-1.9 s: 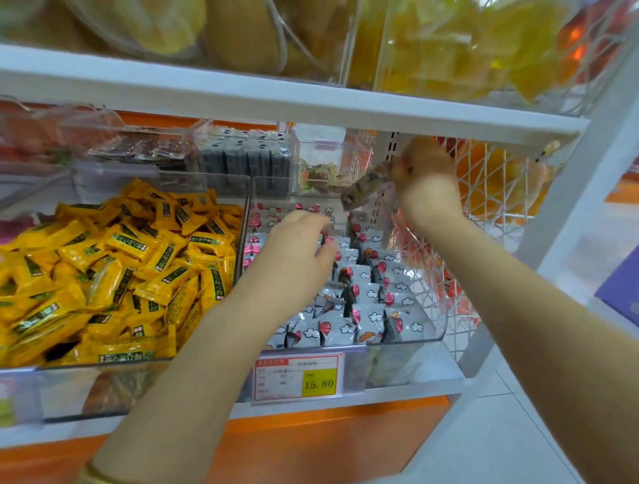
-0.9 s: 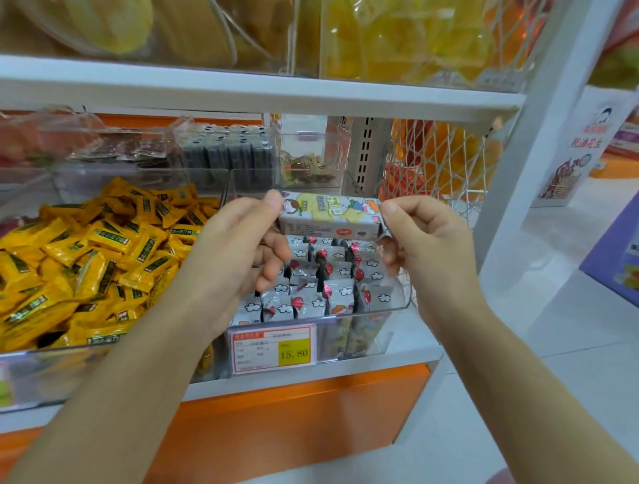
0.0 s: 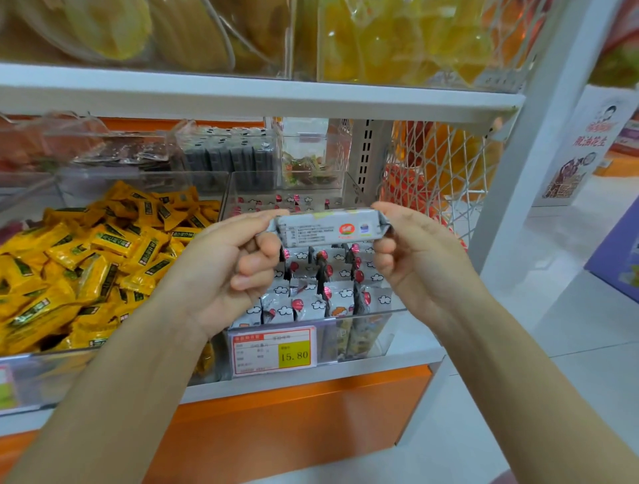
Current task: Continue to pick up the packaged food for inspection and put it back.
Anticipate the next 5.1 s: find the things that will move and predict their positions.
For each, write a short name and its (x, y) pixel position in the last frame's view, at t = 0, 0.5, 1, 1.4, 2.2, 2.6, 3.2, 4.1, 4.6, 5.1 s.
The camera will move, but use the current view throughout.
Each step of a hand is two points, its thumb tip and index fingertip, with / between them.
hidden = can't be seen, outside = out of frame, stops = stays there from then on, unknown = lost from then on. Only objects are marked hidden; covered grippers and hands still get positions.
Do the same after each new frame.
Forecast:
silver cartoon-printed snack bar: (329, 227) (321, 237) (331, 216) (336, 221) (330, 229) (311, 230) (334, 240) (327, 245) (331, 256) (315, 254)
left hand: (271, 218)/(290, 215) (325, 216)/(289, 229) (284, 212)/(302, 215) (284, 219)/(303, 212) (272, 200)/(296, 207) (249, 190)/(276, 206) (298, 242)/(312, 206) (273, 202)/(284, 218) (315, 234)/(340, 228) (294, 219)/(321, 233)
right hand: (384, 207)/(371, 209) (339, 215)/(348, 220) (387, 199)/(358, 206) (388, 205)/(369, 204) (379, 204)/(359, 220) (345, 220)/(337, 206) (365, 205)/(356, 220) (360, 207)/(366, 248) (344, 210)/(348, 246) (346, 238)/(341, 250)

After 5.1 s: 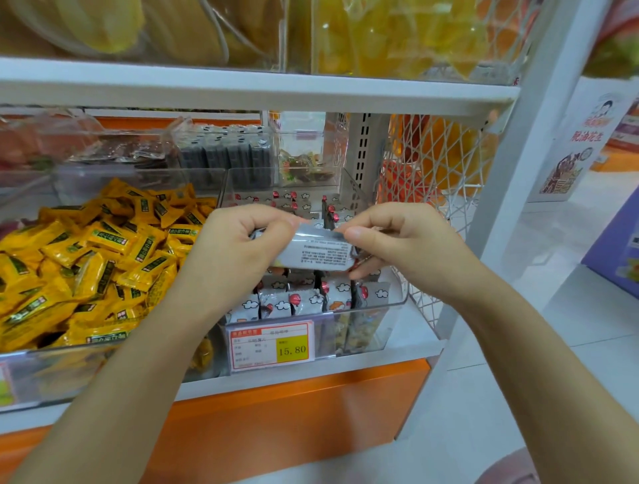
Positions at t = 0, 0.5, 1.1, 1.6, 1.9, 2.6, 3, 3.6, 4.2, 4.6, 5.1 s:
silver cartoon-printed snack bar: (312, 248) (320, 250) (319, 221) (381, 177) (357, 161) (334, 180) (330, 197) hidden hidden hidden hidden
left hand: (290, 213)/(317, 227) (299, 217)/(329, 226) (296, 206)/(303, 207) (315, 207)/(306, 188) (344, 198)/(329, 195) (353, 216)/(338, 224) (331, 220)/(321, 217) (325, 227)/(318, 209) (332, 238)/(320, 214) unknown
right hand: (342, 232)/(337, 244) (351, 224)/(353, 245) (348, 210)/(345, 202) (386, 172)/(398, 159) (362, 158)/(367, 147) (339, 171)/(327, 159) (339, 180)/(325, 184) (331, 191)/(330, 198) (310, 193)/(315, 195) (302, 176)/(321, 189) (340, 211)/(342, 214)

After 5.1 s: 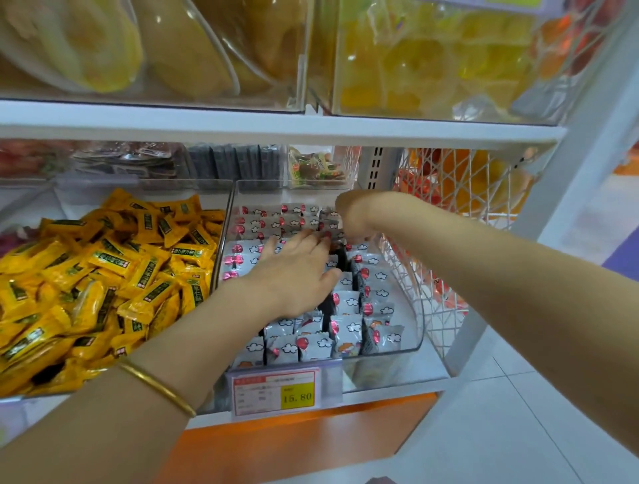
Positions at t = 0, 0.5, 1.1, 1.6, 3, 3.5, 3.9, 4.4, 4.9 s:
left hand: (339, 264)/(329, 232) (390, 287)/(384, 280) (373, 294)/(367, 294) (376, 296)/(385, 283) (366, 314)/(360, 321) (369, 322)/(360, 319) (367, 318)/(360, 322) (367, 314)/(360, 316) (373, 317)/(362, 309)
right hand: (351, 233)/(353, 238) (359, 245)/(367, 245) (355, 246)/(361, 250) (357, 240)/(357, 250) (352, 246)/(353, 258) (345, 236)/(345, 239) (351, 212)/(352, 236) (336, 223)/(340, 244) (320, 225)/(332, 258)

